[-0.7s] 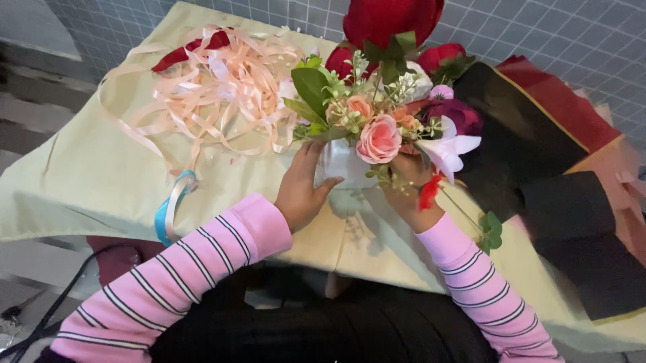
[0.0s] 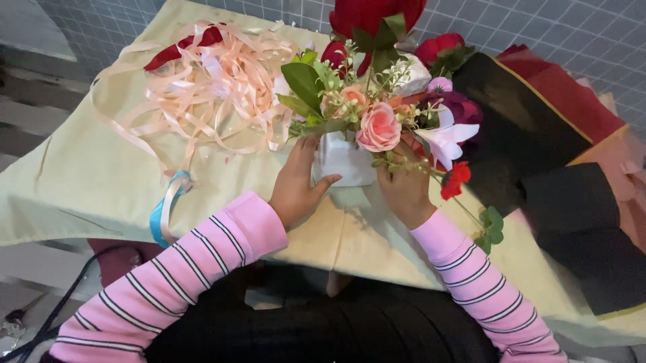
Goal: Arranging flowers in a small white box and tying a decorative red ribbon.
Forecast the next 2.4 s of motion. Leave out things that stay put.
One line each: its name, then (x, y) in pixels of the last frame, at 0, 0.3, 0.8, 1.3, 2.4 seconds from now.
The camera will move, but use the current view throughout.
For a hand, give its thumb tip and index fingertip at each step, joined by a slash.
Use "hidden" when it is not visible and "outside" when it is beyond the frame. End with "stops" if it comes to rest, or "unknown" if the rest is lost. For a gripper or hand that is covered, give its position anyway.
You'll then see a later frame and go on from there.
right hand: (386, 165)/(384, 158) (378, 152)/(378, 130) (378, 152)/(382, 135) (380, 150)/(380, 133) (380, 143)/(387, 143)

